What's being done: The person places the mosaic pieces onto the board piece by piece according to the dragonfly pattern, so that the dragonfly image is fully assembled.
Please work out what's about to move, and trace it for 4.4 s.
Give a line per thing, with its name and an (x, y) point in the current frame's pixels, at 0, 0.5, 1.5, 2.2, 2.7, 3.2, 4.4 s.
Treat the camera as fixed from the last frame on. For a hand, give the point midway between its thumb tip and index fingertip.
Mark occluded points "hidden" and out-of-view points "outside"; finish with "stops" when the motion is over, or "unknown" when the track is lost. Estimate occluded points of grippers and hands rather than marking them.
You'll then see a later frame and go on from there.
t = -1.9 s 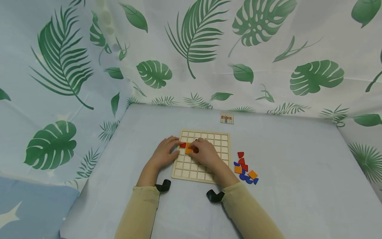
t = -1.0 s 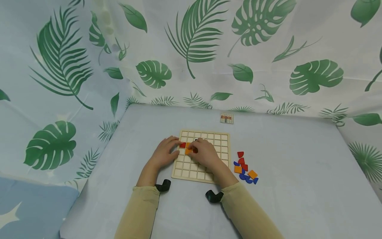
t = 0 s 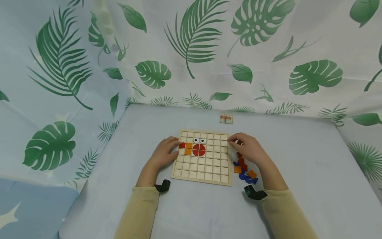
red quarter-circle tile: (241, 161) (241, 161) (240, 160) (240, 158) (240, 157) (239, 154) (188, 146)
right hand: (234, 142) (251, 155) (248, 158) (247, 157) (247, 157) (246, 155) (196, 147)

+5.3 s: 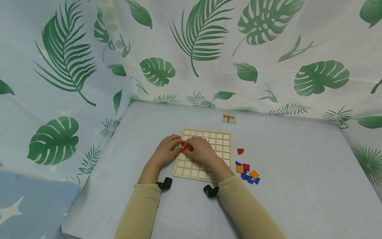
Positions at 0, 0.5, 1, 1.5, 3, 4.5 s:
right hand: (191, 149) (192, 149) (212, 139) (246, 145) (258, 168) (258, 168)

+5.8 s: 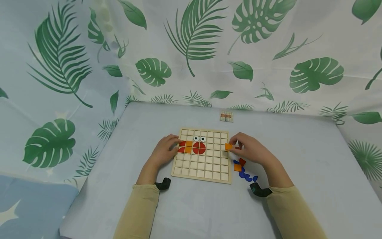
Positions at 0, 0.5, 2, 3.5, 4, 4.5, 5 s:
orange square tile: (229, 147) (212, 142) (209, 146) stops
orange square tile: (238, 168) (238, 168) (238, 168) (245, 167) (248, 167) (255, 159) (256, 159)
right hand: (236, 148) (220, 143) (219, 142) (254, 166) (255, 164) (261, 158) (261, 158)

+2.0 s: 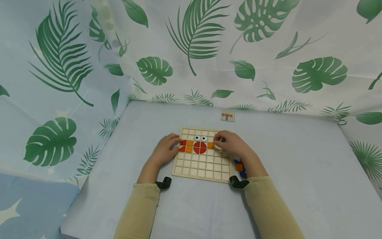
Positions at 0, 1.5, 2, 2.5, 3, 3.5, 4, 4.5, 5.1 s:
orange square tile: (239, 167) (247, 167) (249, 167) (256, 159) (257, 158) (258, 158) (256, 155) (240, 147) (215, 147)
right hand: (220, 142) (256, 166) (257, 164) (262, 158) (262, 158) (263, 157) (261, 155) (245, 147) (221, 148)

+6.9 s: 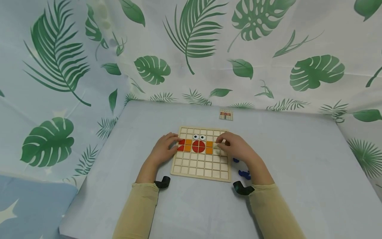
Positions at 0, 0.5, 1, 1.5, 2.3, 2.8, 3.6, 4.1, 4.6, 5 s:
red quarter-circle tile: (246, 155) (246, 155) (246, 155) (246, 154) (245, 153) (245, 151) (246, 152) (246, 150) (237, 144) (226, 140)
right hand: (223, 145) (249, 147) (255, 154) (251, 155) (252, 152) (251, 152) (252, 153) (251, 151) (242, 145) (231, 141)

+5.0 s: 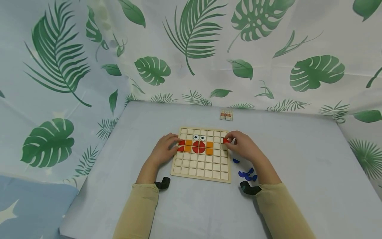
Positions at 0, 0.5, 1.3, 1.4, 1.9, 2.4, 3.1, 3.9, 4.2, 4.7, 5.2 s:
red quarter-circle tile: (226, 141) (219, 142) (217, 144) stops
right hand: (231, 142) (223, 144) (222, 146) (222, 146) (223, 144) (241, 140) (245, 148) stops

